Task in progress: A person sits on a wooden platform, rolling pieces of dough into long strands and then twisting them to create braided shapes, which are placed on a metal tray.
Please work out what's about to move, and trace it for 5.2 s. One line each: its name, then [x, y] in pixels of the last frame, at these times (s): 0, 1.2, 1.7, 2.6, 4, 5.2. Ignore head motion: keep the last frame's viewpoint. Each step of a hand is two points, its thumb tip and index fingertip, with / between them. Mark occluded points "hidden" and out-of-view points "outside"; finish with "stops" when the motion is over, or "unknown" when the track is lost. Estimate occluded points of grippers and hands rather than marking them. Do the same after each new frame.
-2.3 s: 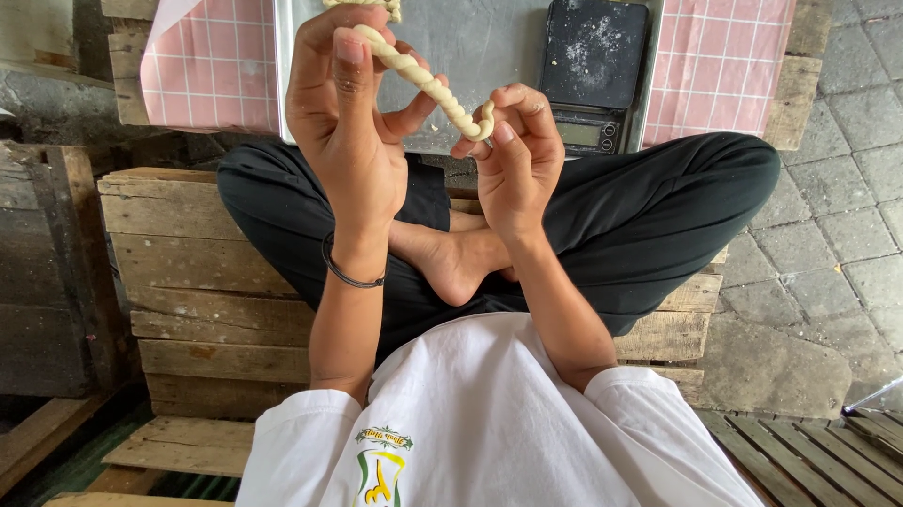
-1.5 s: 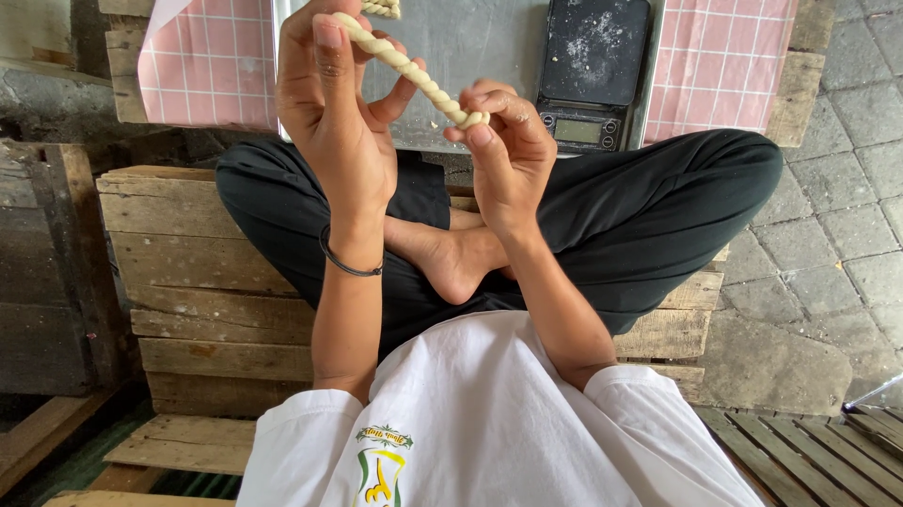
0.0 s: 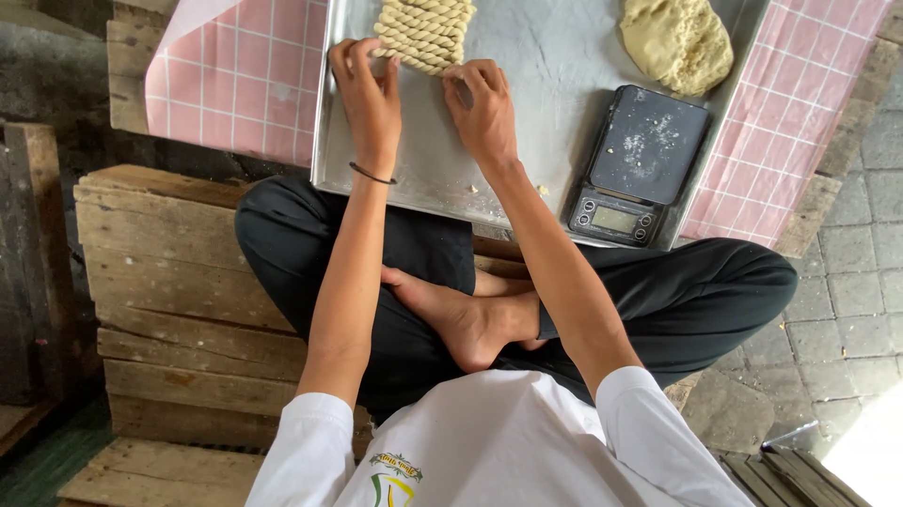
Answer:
small dough piece: hidden hidden hidden [663, 233] [685, 154] [676, 156]
left hand: [392, 56]/[384, 46] [393, 66]/[390, 53] [394, 65]/[392, 56] stops

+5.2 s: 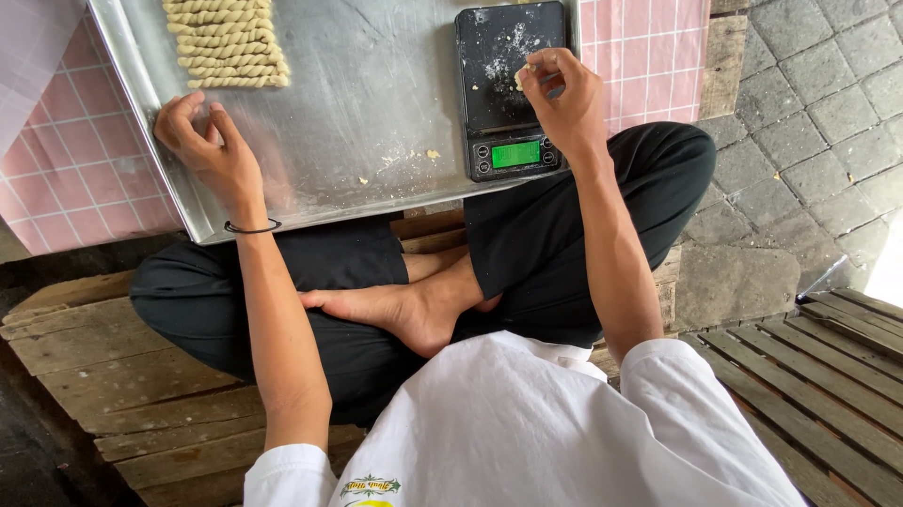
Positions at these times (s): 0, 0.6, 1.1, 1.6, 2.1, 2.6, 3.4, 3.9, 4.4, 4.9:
right hand: [524, 72]/[527, 65] outside unknown

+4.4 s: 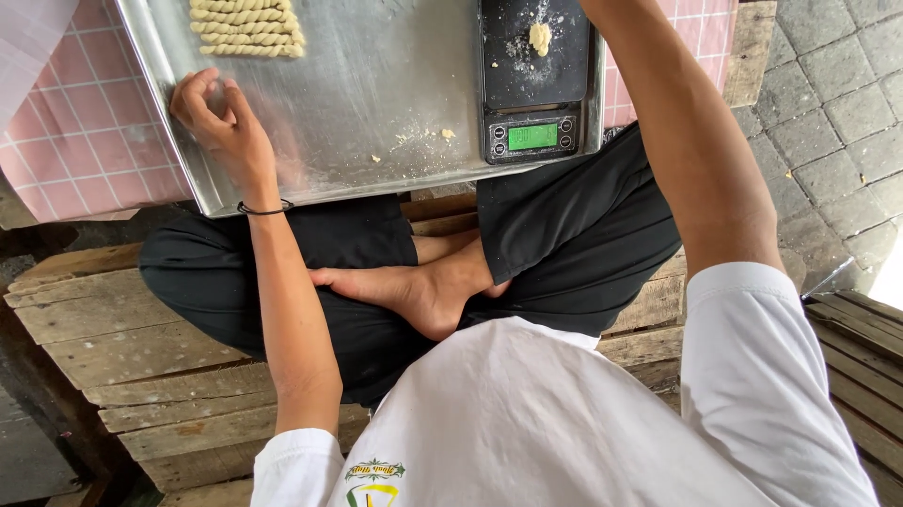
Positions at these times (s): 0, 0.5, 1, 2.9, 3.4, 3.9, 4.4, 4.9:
left hand: [225, 85]/[221, 74] [226, 82]/[219, 73] [226, 83]/[217, 73] [229, 82]/[222, 72] [228, 81]/[221, 71] [226, 81]/[217, 72] [231, 90]/[222, 81] [234, 135]/[231, 119]
right hand: outside outside [542, 35]/[550, 25] unknown

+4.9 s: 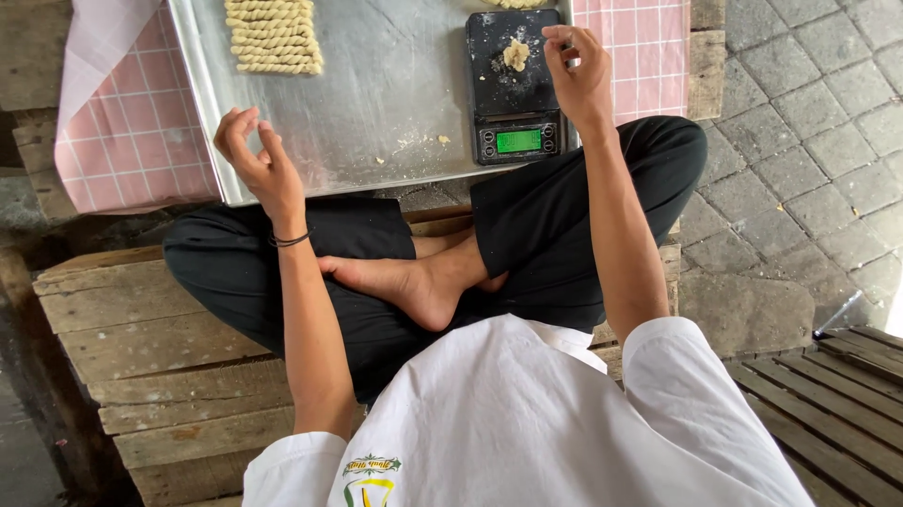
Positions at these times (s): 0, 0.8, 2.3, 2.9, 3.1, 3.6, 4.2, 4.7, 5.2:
small dough piece: [516, 55] [514, 51] [405, 158] [365, 153] [362, 159] [390, 159] [391, 161] [371, 158] [384, 160]
left hand: [259, 125]/[258, 112] [267, 126]/[266, 113] [408, 164]/[409, 146] [375, 154]/[378, 142] [369, 158]/[374, 140] [387, 160]/[399, 126] [399, 159]/[401, 149] [381, 158]/[373, 133] [384, 161]/[394, 150]
right hand: [548, 41]/[542, 36] [515, 61]/[520, 48] [420, 154]/[417, 147] [469, 39]/[463, 39] outside [397, 163]/[389, 158] [409, 158]/[406, 157] outside [454, 75]/[450, 89]

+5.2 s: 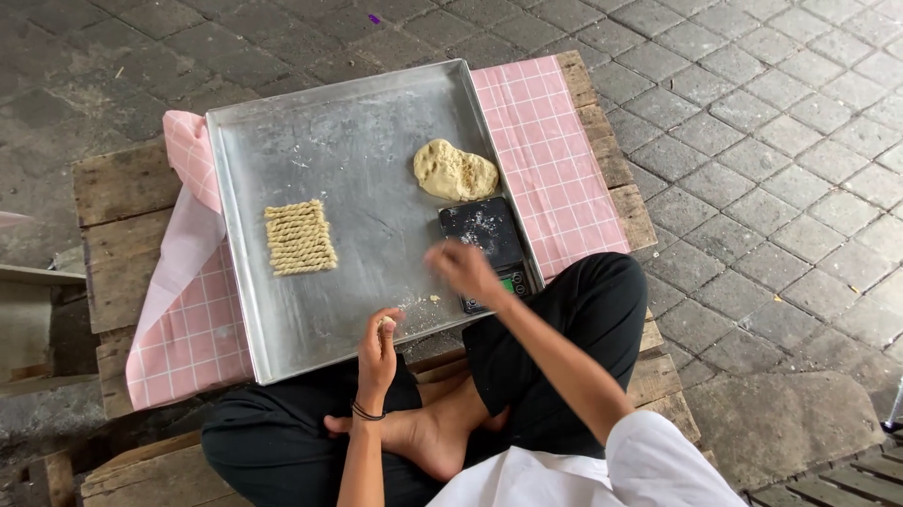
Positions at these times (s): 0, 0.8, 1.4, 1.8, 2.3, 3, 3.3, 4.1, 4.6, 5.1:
small dough piece: [387, 323] [410, 324] [424, 319] [411, 321] [418, 327] [402, 325] [415, 322] [406, 330] [403, 329] [417, 322]
left hand: [387, 323]/[395, 313] [411, 333]/[412, 316] [420, 333]/[422, 303] [415, 328]/[415, 316] [418, 332]/[421, 303] [405, 324]/[416, 314] [410, 332]/[423, 313] [406, 332]/[407, 320] [399, 331]/[401, 327] [418, 333]/[419, 316]
right hand: [433, 252]/[433, 261] [412, 323]/[406, 344] [412, 318]/[431, 344] [418, 307]/[424, 341] [406, 326]/[423, 344] [409, 326]/[409, 347] [409, 323]/[414, 346] [414, 320]/[429, 346] [415, 321]/[418, 350] [410, 325]/[425, 346]

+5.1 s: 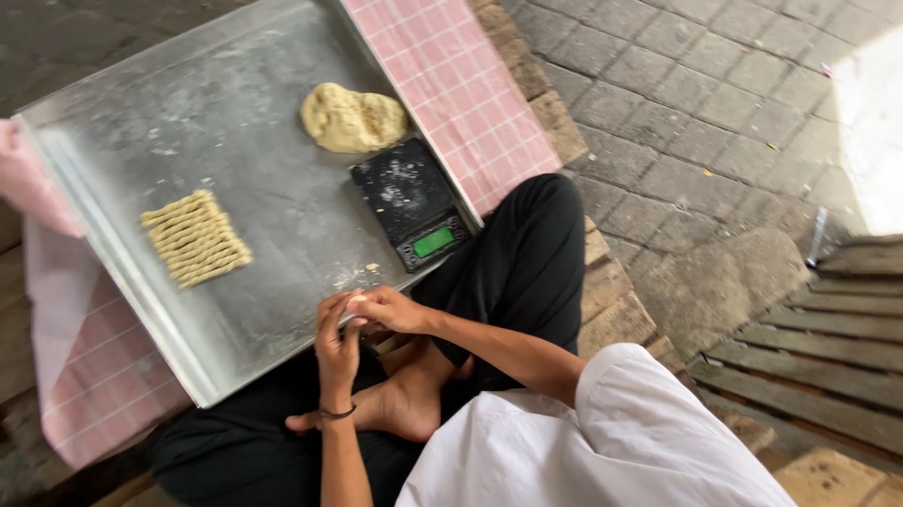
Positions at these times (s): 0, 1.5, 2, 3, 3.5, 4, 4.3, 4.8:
small dough piece: [356, 301] [344, 318] [355, 303] [349, 308] [351, 307] [354, 305] [360, 301] [346, 308]

